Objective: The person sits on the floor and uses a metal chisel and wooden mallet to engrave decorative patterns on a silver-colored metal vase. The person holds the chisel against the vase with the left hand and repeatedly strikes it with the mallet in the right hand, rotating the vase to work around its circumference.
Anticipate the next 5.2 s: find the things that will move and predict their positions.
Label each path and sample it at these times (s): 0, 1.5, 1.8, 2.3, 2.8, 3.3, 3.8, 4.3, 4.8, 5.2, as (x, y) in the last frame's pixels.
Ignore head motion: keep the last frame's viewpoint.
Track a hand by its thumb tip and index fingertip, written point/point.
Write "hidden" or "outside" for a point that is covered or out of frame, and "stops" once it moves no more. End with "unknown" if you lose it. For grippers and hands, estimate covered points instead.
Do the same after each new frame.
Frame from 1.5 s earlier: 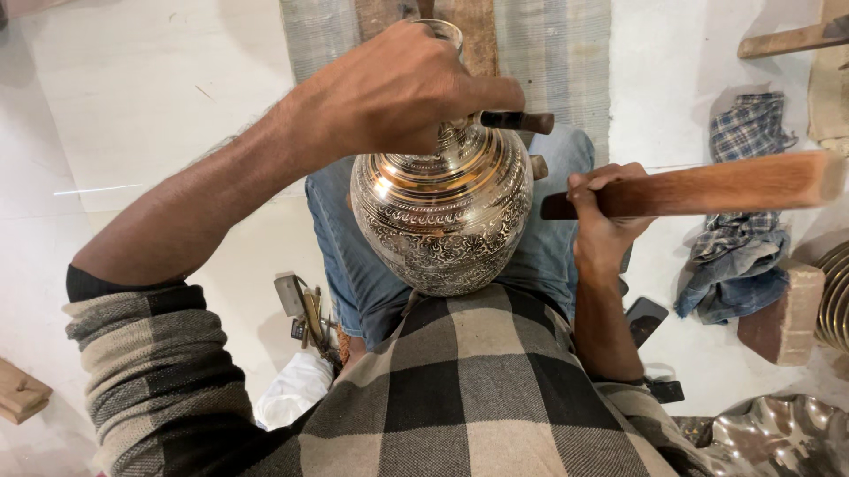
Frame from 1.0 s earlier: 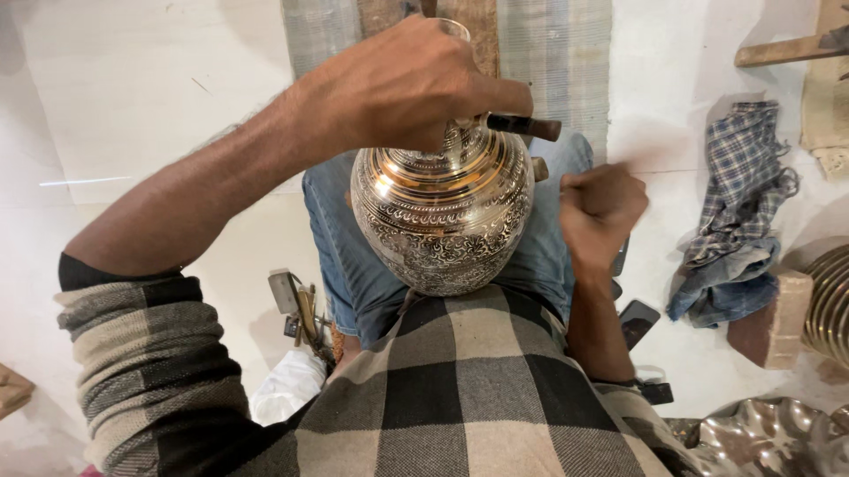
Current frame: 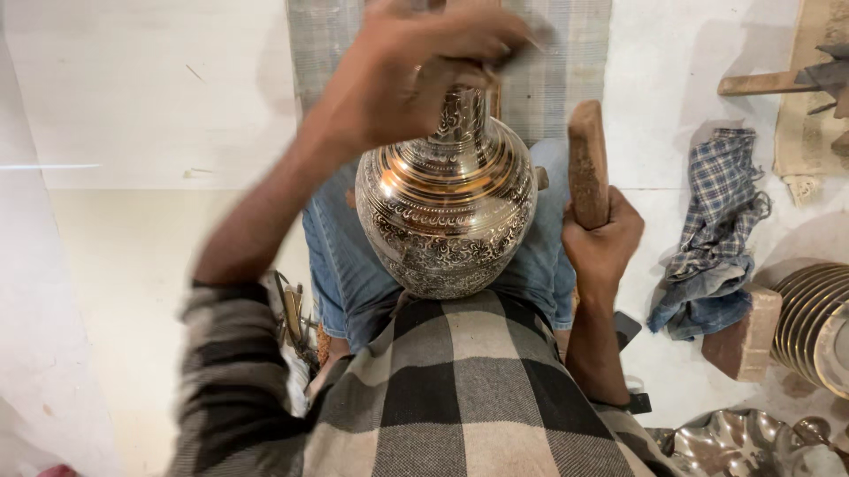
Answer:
engraved silver metal vase: (447, 183) (448, 191) (447, 190) (443, 195) (441, 199) (445, 200) (439, 194) (440, 195) (426, 193) (412, 199)
dark metal chisel: (515, 50) (460, 78) (466, 71) (466, 79) (474, 78) (485, 84) (499, 75) (504, 67) (477, 94) (477, 104)
wooden stick mallet: (589, 170) (534, 41) (609, 43) (529, 38) (578, 52) (568, 66) (595, 59) (611, 40) (586, 90) (572, 101)
left hand: (477, 66)/(502, 45) (428, 91)/(447, 57) (417, 98)/(446, 50) (418, 97)/(453, 54) (415, 102)/(460, 53) (428, 95)/(477, 57) (450, 92)/(496, 50) (434, 100)/(483, 47) (423, 84)/(470, 66) (435, 95)/(473, 83)
right hand: (571, 207)/(577, 208) (614, 107)/(637, 66) (610, 103)/(618, 56) (633, 79)/(643, 39) (597, 99)/(612, 77) (619, 123)/(653, 126) (642, 82)/(656, 91) (648, 88)/(652, 66) (552, 155)/(568, 151) (558, 165)/(586, 159)

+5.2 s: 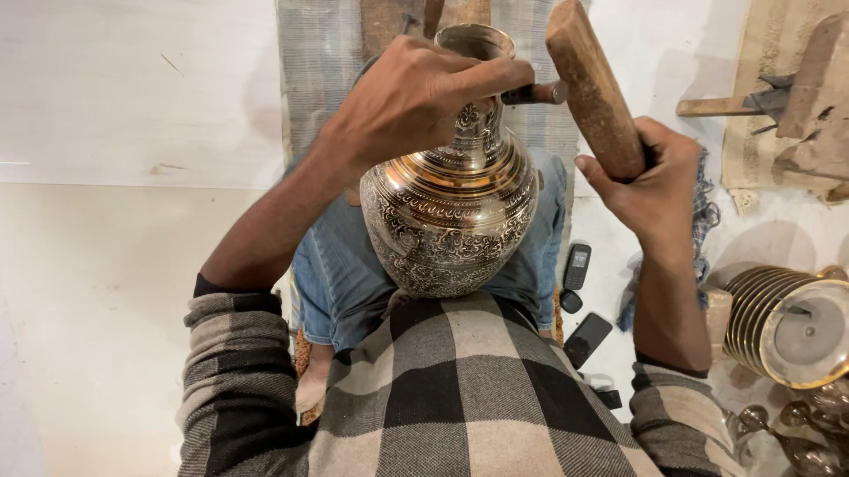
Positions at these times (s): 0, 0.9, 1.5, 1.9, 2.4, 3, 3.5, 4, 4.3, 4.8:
dark metal chisel: (525, 94) (527, 93) (528, 99) (528, 98) (530, 106) (532, 112) (536, 114) (551, 94) (552, 100) (537, 35)
wooden stick mallet: (598, 99) (679, 120) (644, 123) (630, 126) (699, 155) (666, 164) (654, 183) (622, 146) (626, 151) (597, 153)
left hand: (481, 85)/(526, 73) (481, 89)/(527, 68) (477, 88)/(528, 72) (485, 82)/(530, 72) (476, 77)/(534, 78) (466, 79)/(540, 85) (484, 69)/(539, 86) (490, 61)/(553, 70) (492, 73)/(555, 71) (485, 37)/(519, 28)
right hand: (582, 159)/(608, 154) (632, 158)/(644, 163) (625, 166)/(649, 161) (630, 161)/(650, 163) (636, 171)/(649, 171) (616, 171)/(633, 174) (611, 162)/(615, 179) (595, 174)/(609, 181) (606, 166)/(622, 174) (588, 186)/(594, 183)

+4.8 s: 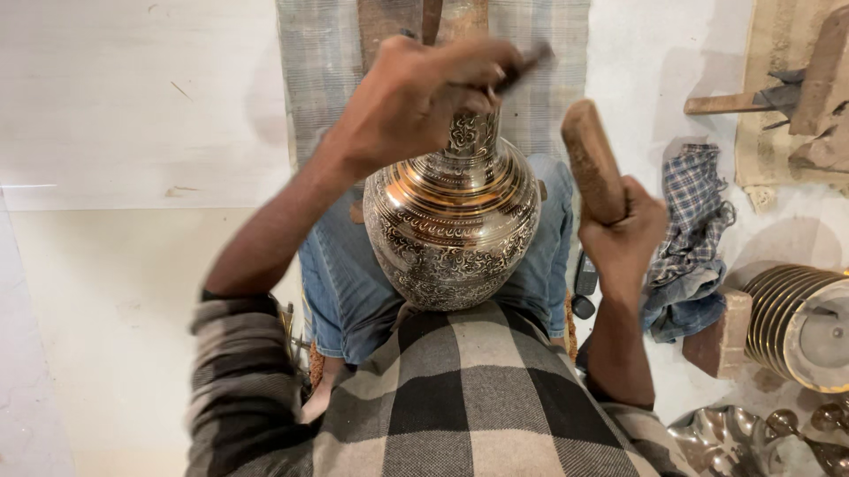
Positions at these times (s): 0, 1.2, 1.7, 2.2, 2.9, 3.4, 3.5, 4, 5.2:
engraved silver metal vase: (452, 200) (410, 209) (404, 212) (392, 211) (399, 206) (395, 202) (398, 202) (388, 204) (398, 202)
dark metal chisel: (521, 68) (405, 126) (398, 129) (382, 116) (383, 109) (380, 108) (384, 109) (378, 114) (402, 115)
wooden stick mallet: (596, 167) (495, 107) (417, 87) (441, 66) (473, 46) (482, 37) (465, 43) (423, 55) (424, 60)
left hand: (471, 71)/(503, 62) (404, 132)/(403, 112) (399, 126)/(387, 103) (390, 122)/(382, 102) (394, 123)/(386, 99) (395, 121)/(383, 98) (395, 119)/(390, 104) (387, 111)/(367, 84) (404, 116)/(391, 88)
right hand: (588, 199)/(594, 197) (525, 195)/(540, 151) (546, 160)/(531, 108) (515, 126)/(488, 69) (558, 114)/(527, 50) (526, 116)/(503, 53) (522, 120)/(495, 60) (533, 110)/(499, 52) (552, 104)/(513, 49)

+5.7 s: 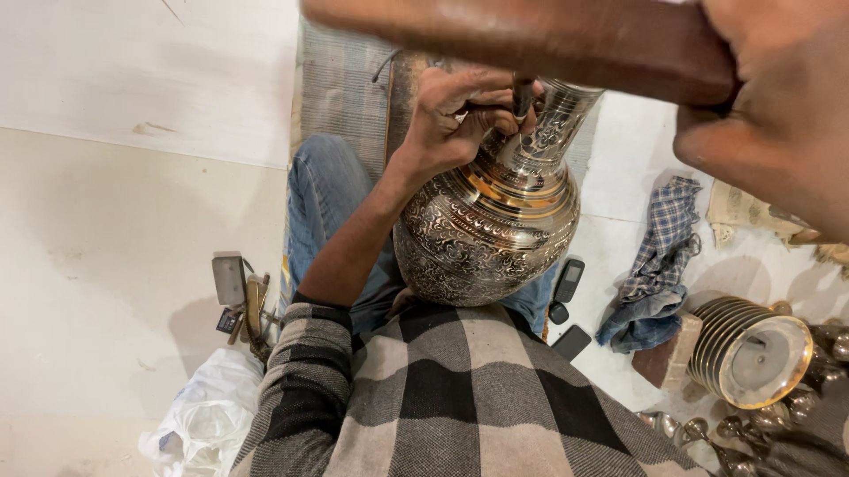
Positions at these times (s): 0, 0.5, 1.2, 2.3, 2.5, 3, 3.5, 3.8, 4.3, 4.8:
dark metal chisel: (523, 99) (526, 100) (527, 101) (514, 111) (544, 89) (544, 96) (543, 97) (543, 97) (553, 95) (543, 102)
wooden stick mallet: (544, 37) (598, 39) (634, 43) (553, 70) (693, 68) (737, 52) (591, 34) (643, 39) (711, 43) (580, 42)
left hand: (511, 112)/(529, 83) (504, 111)/(531, 81) (507, 105)/(533, 86) (502, 99)/(519, 96) (521, 115)/(539, 77) (525, 106)/(540, 78) (513, 104)/(541, 82) (511, 103)/(542, 80) (534, 107)/(552, 77) (517, 104)/(543, 85)
right hand: (673, 130)/(664, 65) (679, 134)/(682, 77) (674, 130)/(680, 77) (686, 160)/(704, 108) (643, 153)/(675, 121) (668, 133)/(701, 88) (692, 141)/(716, 78) (702, 153)/(715, 93) (682, 118)/(716, 80) (705, 136)/(726, 84)

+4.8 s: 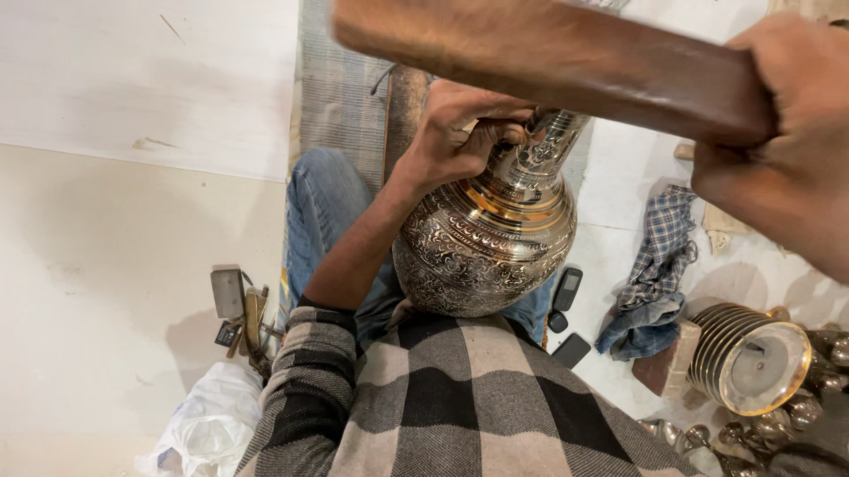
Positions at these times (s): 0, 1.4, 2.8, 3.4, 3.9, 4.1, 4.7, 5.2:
dark metal chisel: (536, 119) (550, 114) (547, 98) (545, 121) (547, 114) (549, 113) (554, 119) (566, 105)
wooden stick mallet: (570, 64) (648, 69) (675, 97) (602, 86) (592, 71) (596, 79) (611, 86) (616, 62)
left hand: (512, 121)/(535, 104) (524, 120)/(544, 95) (523, 104)/(548, 76) (527, 102)/(558, 90) (501, 103)/(551, 85) (510, 105)/(554, 86) (527, 100)/(565, 90) (517, 92)/(562, 83)
right hand: (692, 153)/(710, 104) (678, 166)/(710, 129) (627, 202)/(654, 165) (723, 188)/(753, 123) (687, 187)/(723, 138) (707, 198)/(739, 140) (731, 192)/(761, 143) (731, 184)/(766, 136)

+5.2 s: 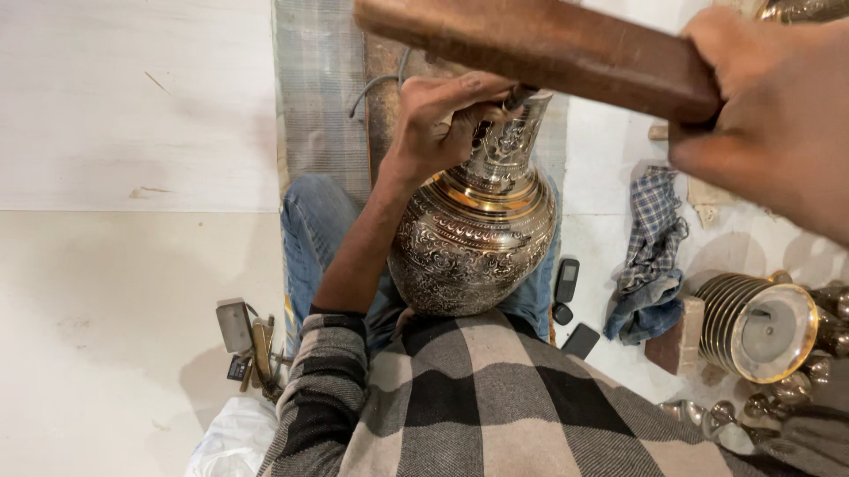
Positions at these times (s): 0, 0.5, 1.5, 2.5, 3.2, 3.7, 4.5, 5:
engraved silver metal vase: (478, 213) (478, 213) (476, 211) (472, 209) (471, 213) (477, 213) (566, 199) (570, 182)
dark metal chisel: (517, 98) (514, 101) (515, 90) (494, 81) (484, 61) (487, 73) (603, 120) (609, 123)
wooden stick mallet: (550, 53) (554, 54) (550, 36) (535, 26) outside (509, 17) (628, 128) (658, 121)
left hand: (473, 93)/(509, 79) (493, 94)/(514, 76) (487, 90)/(514, 72) (486, 69)/(506, 54) (498, 76)/(500, 34) (492, 70)/(501, 51) (574, 146)/(599, 104) (562, 148)/(613, 112)
right hand: (669, 145)/(689, 98) (660, 120)/(669, 75) (638, 127)/(665, 81) (668, 111)/(683, 50) (658, 81)/(652, 34) (656, 98)/(654, 50) (611, 195)/(629, 187) (668, 158)/(685, 144)

